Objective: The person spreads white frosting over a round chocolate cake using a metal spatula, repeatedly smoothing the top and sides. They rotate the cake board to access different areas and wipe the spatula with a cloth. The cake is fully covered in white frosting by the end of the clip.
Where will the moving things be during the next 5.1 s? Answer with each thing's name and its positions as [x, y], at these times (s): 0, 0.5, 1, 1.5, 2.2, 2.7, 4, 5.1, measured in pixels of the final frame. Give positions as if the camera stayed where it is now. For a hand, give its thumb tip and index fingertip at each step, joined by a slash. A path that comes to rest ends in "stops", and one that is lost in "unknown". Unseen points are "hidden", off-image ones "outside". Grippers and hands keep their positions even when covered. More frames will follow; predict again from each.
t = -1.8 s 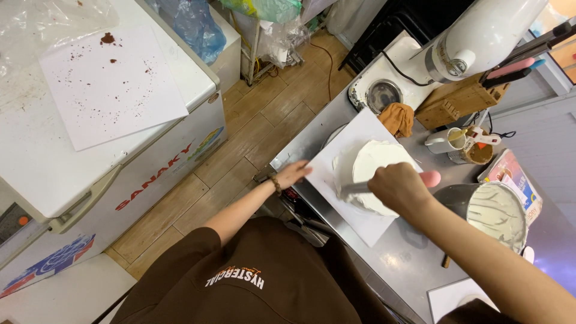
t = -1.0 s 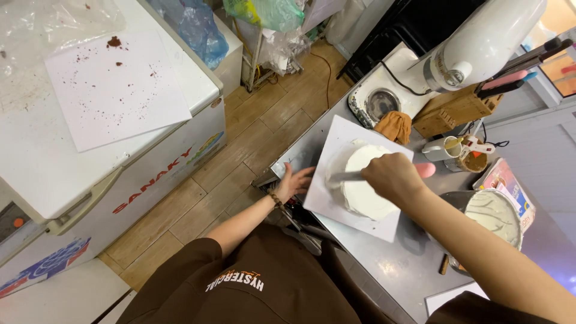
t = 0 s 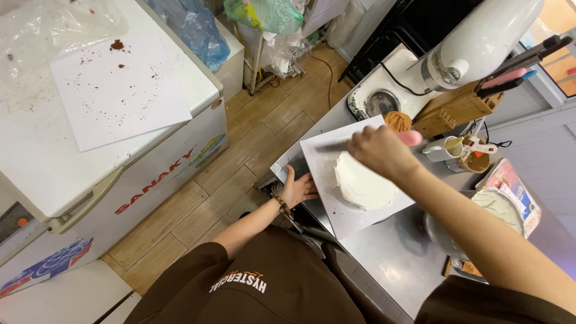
metal spatula with pink handle: [353, 145] [561, 221] [509, 236] [483, 244] [540, 233] [382, 155] [369, 150] [368, 155]
white frosted cake on square white board: [364, 178] [354, 167] [357, 171] [357, 169] [363, 168] [382, 177] [376, 178] [372, 180]
round metal cake turntable: hidden [349, 221] [346, 225] [352, 225] [346, 220] [364, 225] [338, 208] [343, 132]
left hand: [286, 166]/[319, 172] [305, 172]/[306, 169] [319, 174]/[313, 164] [322, 176]/[314, 164] [318, 173]/[312, 163] [331, 196]/[329, 192] [318, 166]/[315, 158] [300, 149]/[313, 157]
right hand: [367, 152]/[363, 147] outside/[569, 225] [516, 241]/[506, 236] [494, 249]/[481, 242] [553, 250]/[542, 224] [393, 156]/[392, 156] [386, 154]/[380, 152] [382, 154]/[382, 155]

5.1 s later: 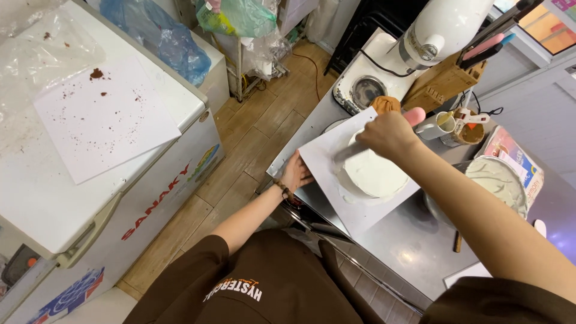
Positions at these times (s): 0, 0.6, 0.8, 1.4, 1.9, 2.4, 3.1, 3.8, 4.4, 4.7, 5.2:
metal spatula with pink handle: [362, 146] [358, 145] [352, 141] [348, 155] [354, 130] [357, 148] [356, 159] [352, 168] [358, 166] [374, 175] [367, 147]
white frosted cake on square white board: [371, 168] [367, 170] [363, 170] [365, 168] [368, 163] [370, 165] [367, 167] [364, 158] [364, 154] [367, 155] [371, 159]
round metal cake turntable: [335, 126] hidden hidden hidden [380, 210] [321, 178] hidden hidden [334, 195] [316, 154] [318, 140]
left hand: [295, 149]/[310, 155] [287, 144]/[313, 156] [273, 144]/[305, 148] [276, 138]/[308, 145] [300, 170]/[328, 184] [288, 155]/[313, 162] [288, 158]/[320, 172] [281, 145]/[312, 156] [266, 140]/[298, 136] [287, 159]/[319, 167] [279, 153]/[313, 160]
right hand: [375, 143]/[375, 144] [367, 143]/[369, 145] [366, 137]/[367, 138] [364, 152]/[364, 154] [367, 132]/[367, 131] [374, 145]/[372, 146] [374, 155]/[375, 156] [370, 167]/[372, 167] [375, 163]/[377, 165] [387, 166]/[387, 168] [380, 138]/[374, 140]

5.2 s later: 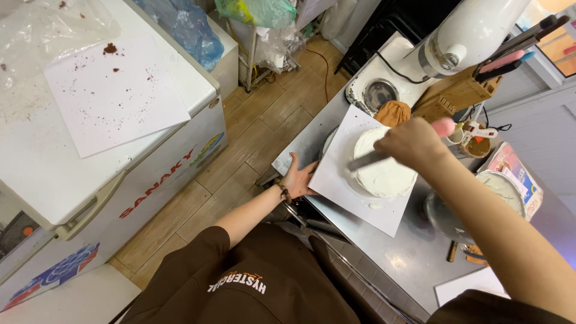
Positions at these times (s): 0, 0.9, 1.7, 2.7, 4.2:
metal spatula with pink handle: [380, 155] [371, 168] [362, 167] [373, 164] [389, 193]
white frosted cake on square white board: [380, 167] [374, 169] [369, 164] [378, 161] [376, 155]
round metal cake turntable: [328, 142] hidden hidden [326, 159] hidden
left hand: [289, 151]/[321, 161] [300, 159]/[330, 172] [277, 146]/[312, 147] [295, 144]/[323, 156] [283, 147]/[316, 155]
right hand: [395, 148]/[388, 149] [385, 168]/[389, 172] [380, 167]/[383, 169] [389, 164]/[390, 167] [406, 193]/[407, 193]

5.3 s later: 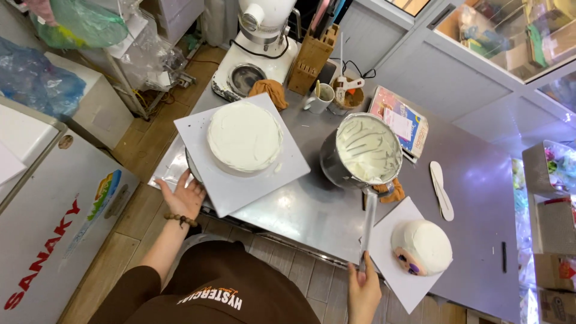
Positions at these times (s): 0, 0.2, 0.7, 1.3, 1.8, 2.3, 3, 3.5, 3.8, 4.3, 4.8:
metal spatula with pink handle: [367, 241] [352, 232] [324, 204] [305, 196] [299, 200] [298, 201] [302, 198] [290, 197] [288, 200] [337, 224] [361, 241]
white frosted cake on square white board: [244, 139] [254, 144] [259, 145] [254, 140] [250, 142] [253, 146] [258, 143] [250, 141] [247, 144] [252, 149] [249, 135]
round metal cake turntable: [192, 164] [198, 153] [203, 135] [237, 195] [290, 174] [254, 156] [201, 130] [258, 159] [288, 174] [244, 160] [194, 145]
left hand: [154, 179]/[190, 170] [157, 178]/[196, 166] [153, 169]/[194, 156] [164, 187]/[203, 177] [184, 186]/[223, 185] [184, 188]/[225, 184] [157, 179]/[199, 171] [155, 182]/[197, 174] [191, 190]/[228, 191] [158, 178]/[197, 170] [179, 176]/[212, 175]
right hand: [351, 266]/[368, 254] [354, 247]/[357, 233] [330, 205]/[333, 209] [311, 196]/[315, 198] [306, 200]/[311, 202] [306, 202]/[311, 203] [307, 198]/[311, 200] [296, 196]/[300, 197] [294, 198]/[297, 200] [340, 234]/[334, 238] [353, 258]/[363, 244]

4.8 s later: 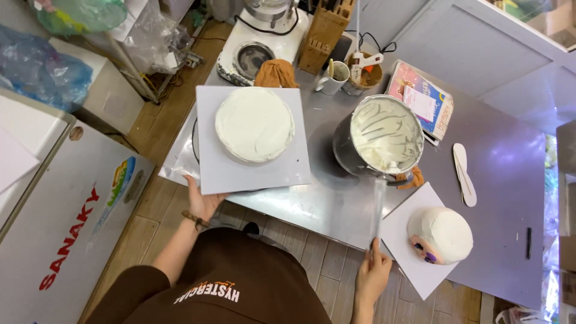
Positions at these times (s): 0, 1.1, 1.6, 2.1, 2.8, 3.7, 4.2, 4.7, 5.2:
metal spatula with pink handle: [375, 234] [327, 212] [334, 213] [308, 232] [337, 173] [288, 150] [301, 136] [287, 147] [280, 155]
round metal cake turntable: [196, 140] [206, 135] [204, 136] [203, 135] [204, 141] [277, 187] [229, 187] [197, 157] [193, 129]
left hand: [183, 175]/[217, 170] [204, 169]/[203, 169] [202, 169]/[204, 169] [200, 167]/[202, 167] [207, 171]/[207, 168] [236, 197]/[234, 186] [178, 179]/[201, 173] [171, 188]/[206, 179] [152, 191]/[190, 176]
right hand: [367, 252]/[377, 238] [332, 220]/[330, 212] [339, 225]/[335, 217] [321, 238]/[318, 230] [337, 193]/[350, 173] [300, 170]/[299, 155] [310, 154]/[309, 141] [294, 170]/[290, 157] [290, 180]/[283, 166]

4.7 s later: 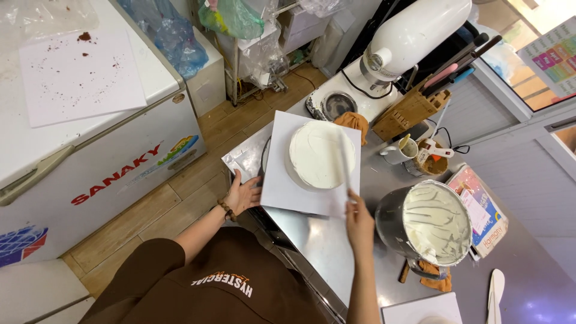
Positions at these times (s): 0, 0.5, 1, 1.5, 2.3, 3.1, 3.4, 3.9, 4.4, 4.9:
metal spatula with pink handle: [348, 184] [339, 188] [334, 196] [342, 193] [312, 197] [324, 183] [349, 177] [339, 183] [324, 191] [412, 258]
white frosted cake on square white board: [320, 157] [321, 161] [322, 167] [316, 168] [308, 163] [316, 153] [317, 155] [323, 160] [320, 159] [316, 161]
round metal cake turntable: [265, 155] [275, 132] hidden hidden [346, 193] [289, 202] [272, 184] [269, 149] [282, 125] [294, 119]
left hand: [235, 169]/[261, 176] [221, 163]/[251, 167] [227, 169]/[259, 178] [225, 173]/[260, 181] [232, 181]/[267, 190] [216, 165]/[252, 165] [223, 169]/[260, 173] [227, 171]/[261, 176] [235, 165]/[266, 176] [239, 159]/[266, 169]
right hand: [345, 206]/[345, 193] [338, 213]/[336, 198] [331, 216]/[330, 203] [340, 218]/[340, 204] [323, 218]/[324, 203] [336, 206]/[338, 193] [352, 196]/[356, 182] [347, 203]/[348, 188] [336, 210]/[337, 197] [392, 273]/[406, 264]

